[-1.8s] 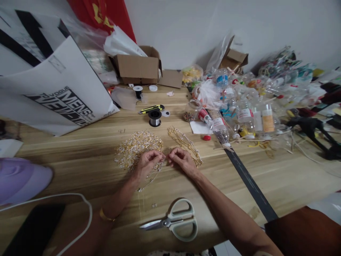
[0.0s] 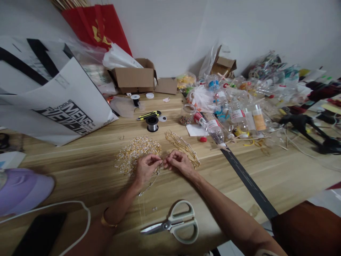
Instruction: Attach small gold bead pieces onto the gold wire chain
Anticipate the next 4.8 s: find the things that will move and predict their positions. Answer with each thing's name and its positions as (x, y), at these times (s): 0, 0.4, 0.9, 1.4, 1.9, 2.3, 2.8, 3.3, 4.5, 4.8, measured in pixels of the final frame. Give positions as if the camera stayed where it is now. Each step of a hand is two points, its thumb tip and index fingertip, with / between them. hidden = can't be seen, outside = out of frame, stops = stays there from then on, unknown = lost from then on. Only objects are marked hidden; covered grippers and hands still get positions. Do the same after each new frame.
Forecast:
right hand: (168, 159)/(170, 161) (162, 166)/(163, 163) (163, 164)/(164, 166) (166, 160)/(167, 163) (168, 158)/(169, 160) (168, 158)/(168, 160) (168, 158)/(168, 161) (168, 159)/(168, 162) (173, 155)/(173, 154) (176, 155)/(176, 149)

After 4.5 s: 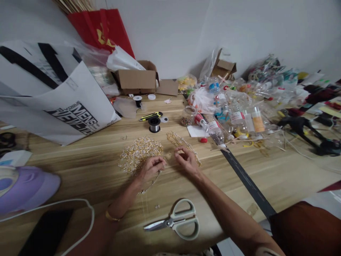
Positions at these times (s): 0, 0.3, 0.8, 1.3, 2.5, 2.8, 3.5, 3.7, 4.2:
white-handled scissors: (176, 221) (176, 221) (170, 223) hidden (176, 183) (175, 181) (176, 180) (176, 180) (181, 191)
gold beaded wire chain: (157, 177) (156, 178) (154, 179) (153, 179) (154, 177) (154, 177) (154, 178) (154, 178) (150, 172)
left hand: (168, 164)/(166, 166) (167, 163)/(165, 165) (165, 162)/(164, 165) (165, 162)/(163, 164) (165, 161)/(164, 164) (165, 161)/(165, 164) (166, 162)/(165, 165) (165, 161)/(165, 164) (160, 155)/(161, 156)
right hand: (175, 154)/(175, 154) (179, 154)/(178, 149) (191, 225)/(171, 214) unknown

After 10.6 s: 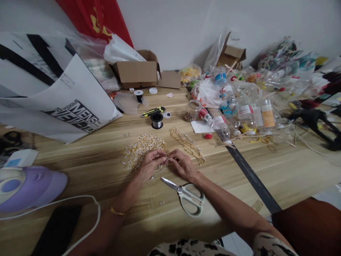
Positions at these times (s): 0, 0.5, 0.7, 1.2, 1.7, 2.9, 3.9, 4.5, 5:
right hand: (171, 160)/(168, 161) (171, 159)/(169, 161) (170, 160)/(168, 162) (171, 161)/(168, 163) (171, 160)/(168, 162) (172, 161)/(169, 162) (168, 160)/(166, 158) (170, 158)/(171, 158) (173, 156)/(174, 156)

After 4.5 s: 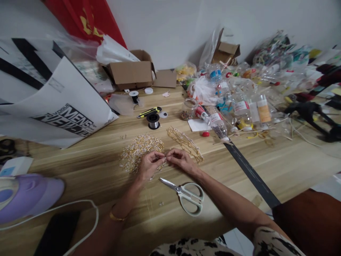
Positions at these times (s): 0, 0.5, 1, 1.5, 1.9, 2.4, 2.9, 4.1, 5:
gold beaded wire chain: (161, 166) (165, 163) (165, 163) (163, 166) (161, 165) (161, 167) (163, 159) (169, 157) (165, 167)
left hand: (167, 160)/(164, 157) (169, 163)/(169, 160) (169, 161)/(167, 164) (168, 159)/(168, 164) (167, 158)/(166, 164) (168, 159)/(165, 167) (165, 156)/(166, 164) (165, 165)/(163, 168) (166, 157)/(166, 156)
right hand: (167, 158)/(168, 159) (170, 156)/(171, 156) (171, 153)/(172, 153) (170, 155)/(171, 155) (171, 153)/(171, 155) (168, 157)/(168, 161) (173, 149)/(176, 156) (178, 145)/(182, 151) (172, 175)/(169, 169)

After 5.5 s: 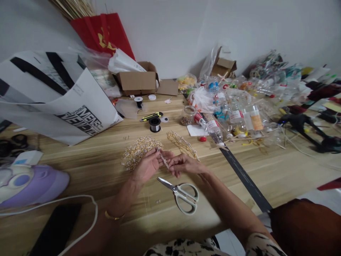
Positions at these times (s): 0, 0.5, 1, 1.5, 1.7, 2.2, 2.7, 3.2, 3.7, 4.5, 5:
gold beaded wire chain: (165, 162) (167, 156) (171, 158) (172, 155) (171, 156) (170, 160) (178, 160) (182, 162) (180, 165) (180, 165) (177, 163)
left hand: (162, 152)/(162, 152) (153, 147)/(160, 143) (157, 151)/(161, 151) (162, 157)/(163, 155) (162, 160)/(163, 155) (159, 156)/(162, 155) (156, 153)/(158, 151) (162, 155)/(163, 154) (160, 154)/(162, 155) (161, 156)/(161, 155) (165, 162)/(164, 160)
right hand: (170, 171)/(171, 173) (179, 167)/(179, 169) (190, 165)/(192, 168) (190, 150)/(191, 156) (187, 143)/(189, 150) (192, 148)/(196, 154) (205, 162)/(206, 166) (210, 165)/(210, 169) (204, 168)/(206, 174) (205, 170)/(207, 175) (208, 161)/(213, 171)

